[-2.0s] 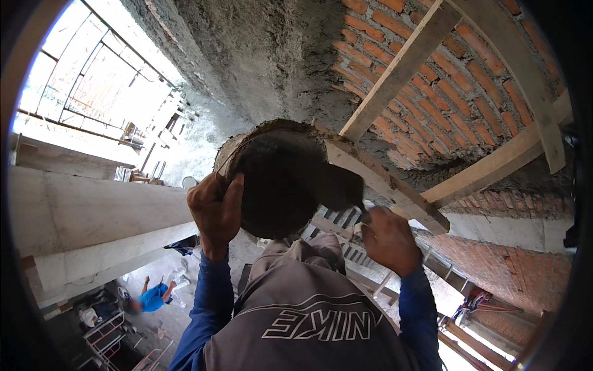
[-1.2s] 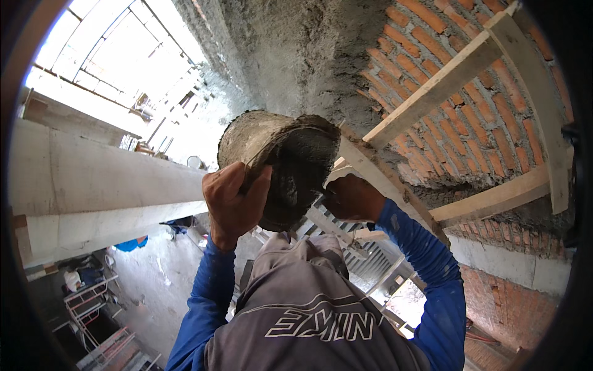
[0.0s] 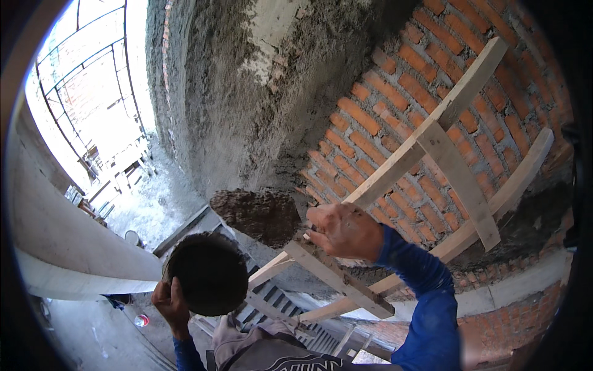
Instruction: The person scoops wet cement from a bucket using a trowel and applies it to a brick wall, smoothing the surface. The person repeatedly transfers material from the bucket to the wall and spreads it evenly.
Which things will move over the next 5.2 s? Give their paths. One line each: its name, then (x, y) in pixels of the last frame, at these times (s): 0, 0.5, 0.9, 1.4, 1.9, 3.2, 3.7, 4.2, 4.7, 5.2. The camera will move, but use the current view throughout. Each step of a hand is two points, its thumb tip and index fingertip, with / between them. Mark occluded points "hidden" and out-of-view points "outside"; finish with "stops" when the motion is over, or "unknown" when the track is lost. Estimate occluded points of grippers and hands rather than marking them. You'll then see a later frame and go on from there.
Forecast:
pointed steel trowel with wooden handle: (271, 219) (303, 67) (258, 153) (234, 254) (245, 259) (261, 155) (226, 259) (233, 222) (237, 219) (240, 229)
cement-crusted black bucket: (208, 274) (183, 298) (182, 297) (207, 259) (217, 253) (182, 287) (198, 248) (203, 244) (209, 235) (212, 236)
left hand: (174, 280)/(175, 288) (154, 310)/(159, 312) (156, 303)/(159, 313) (198, 266)/(186, 284) (183, 257)/(180, 270) (150, 290)/(152, 304) (171, 250)/(162, 265) (160, 234)/(146, 254) (170, 227)/(157, 248) (191, 241)/(174, 265)
right hand: (309, 238)/(318, 226) (321, 70)/(325, 81) (305, 169)/(308, 167) (254, 274)/(254, 269) (265, 267)/(268, 260) (315, 175)/(319, 179) (248, 274)/(244, 266) (267, 259)/(259, 248) (268, 245)/(265, 239) (262, 246)/(265, 243)

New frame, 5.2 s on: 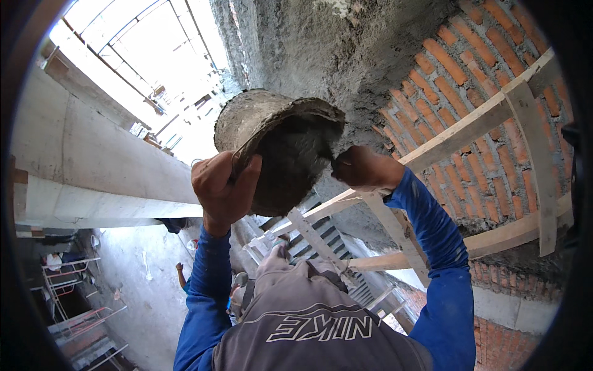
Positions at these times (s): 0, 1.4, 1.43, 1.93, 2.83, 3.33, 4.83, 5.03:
pointed steel trowel with wooden handle: (310, 153) (300, 193) (300, 191) (327, 140) outside outside outside (316, 88)
cement-crusted black bucket: (278, 150) (277, 172) (278, 172) (250, 176) (195, 244) (196, 238) (211, 224) (215, 208)
left hand: (253, 154)/(230, 179) (264, 188)/(254, 205) (259, 185)/(248, 205) (215, 190)/(218, 201) (168, 268)/(178, 274) (166, 263)/(170, 267) (176, 242)/(185, 250) (180, 224)/(188, 231)
right hand: (332, 175)/(335, 173) (320, 204)/(326, 202) (321, 206)/(323, 198) (369, 166)/(380, 155) outside outside outside/(443, 3) (369, 120)/(368, 117)

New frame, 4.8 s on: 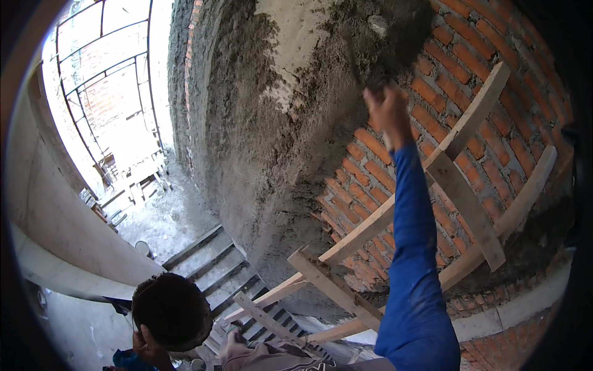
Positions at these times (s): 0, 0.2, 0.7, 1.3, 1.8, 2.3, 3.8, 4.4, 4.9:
pointed steel trowel with wooden handle: (357, 70) (264, 194) (242, 272) (248, 290) (244, 253) (291, 148) (340, 201) (338, 204) (333, 203)
cement-crusted black bucket: (172, 311) (188, 300) (237, 277) (245, 285) (177, 291) (158, 317) (149, 365) (159, 360) (172, 320)
left hand: (141, 325)/(150, 333) (146, 309)/(153, 316) (195, 272)/(188, 286) (230, 299)/(223, 310) (171, 295)/(177, 306) (140, 341)/(150, 348) outside (151, 370)/outside (165, 326)/(161, 325)
right hand: (368, 92)/(372, 100) (310, 217)/(308, 215) (256, 291)/(253, 286) (262, 303)/(256, 297) (277, 271)/(284, 264) (297, 149)/(298, 155) (357, 219)/(366, 213) (356, 224)/(364, 223) (351, 224)/(359, 225)

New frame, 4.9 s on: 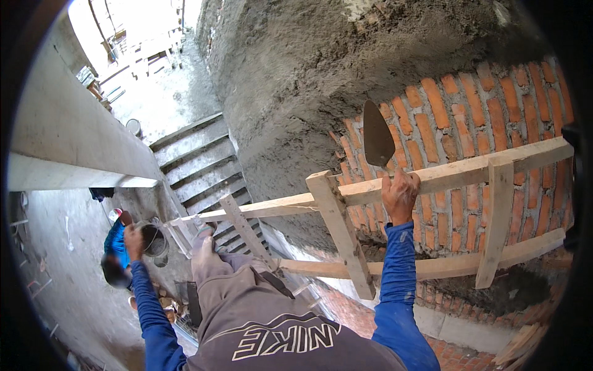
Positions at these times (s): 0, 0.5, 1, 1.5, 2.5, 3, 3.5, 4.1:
pointed steel trowel with wooden handle: (378, 141) (382, 212) (354, 242) (412, 230) (362, 287) (382, 260) (405, 246) (412, 248)
left hand: (137, 227)/(133, 224) (323, 214)/(321, 171) (324, 210)/(319, 169) (318, 200)/(316, 161) (313, 201)/(313, 167) (322, 207)/(318, 174) (193, 255)/(184, 253) (166, 287)/(157, 283)
right hand: (388, 174)/(395, 179) (373, 236)/(379, 232) (355, 242)/(363, 240) (386, 255)/(393, 255) (336, 298)/(343, 297) (373, 257)/(381, 251) (375, 249)/(380, 240) (378, 253)/(384, 246)

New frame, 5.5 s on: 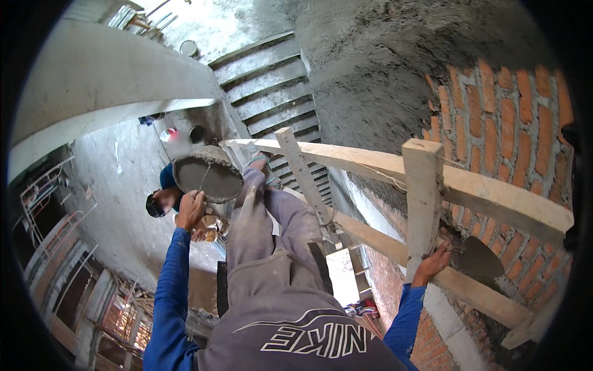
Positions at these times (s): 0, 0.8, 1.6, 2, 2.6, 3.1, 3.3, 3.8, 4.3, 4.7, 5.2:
pointed steel trowel with wooden handle: (477, 259) (472, 251) (472, 251) (470, 248) (471, 249) (468, 249) (470, 251) (470, 252) (469, 250) (468, 261) (467, 349)
cement-crusted black bucket: (208, 176) (320, 200) (318, 199) (325, 203) (329, 198) (325, 199) (325, 200) (329, 199) (332, 196) (326, 193) (324, 192)
left hand: (201, 192)/(199, 200) (327, 212)/(324, 219) (330, 210)/(334, 203) (336, 218)/(338, 213) (319, 182)/(321, 189) (312, 189)/(314, 195) (319, 200)/(321, 205) (330, 206)/(331, 213) (314, 187)/(315, 193) (299, 175)/(299, 180) (297, 173)/(297, 175)
right hand: (445, 243)/(440, 239) (441, 236)/(437, 237) (444, 236)/(437, 236) (442, 234)/(435, 236) (444, 236)/(438, 235) (442, 234)/(435, 234) (445, 237)/(437, 235) (444, 236)/(436, 238) (442, 236)/(437, 235) (446, 240)/(443, 234) (458, 310)/(456, 297)

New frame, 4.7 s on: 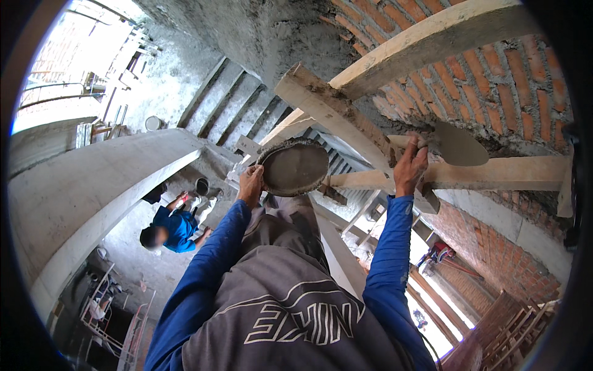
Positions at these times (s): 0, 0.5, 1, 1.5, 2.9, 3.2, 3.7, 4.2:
pointed steel trowel with wooden handle: (456, 146) (504, 246) (327, 170) (295, 174) (357, 85) outside outside hidden
left hand: (261, 166)/(264, 169) (260, 165)/(263, 167) (262, 166)/(264, 159) (260, 167)/(263, 161) (266, 168)/(270, 163) stops
right hand: (413, 139)/(412, 136) (460, 202)/(451, 189) (336, 186)/(340, 188) (312, 193)/(320, 189) (414, 151)/(428, 137) (397, 42)/(419, 41) outside unknown

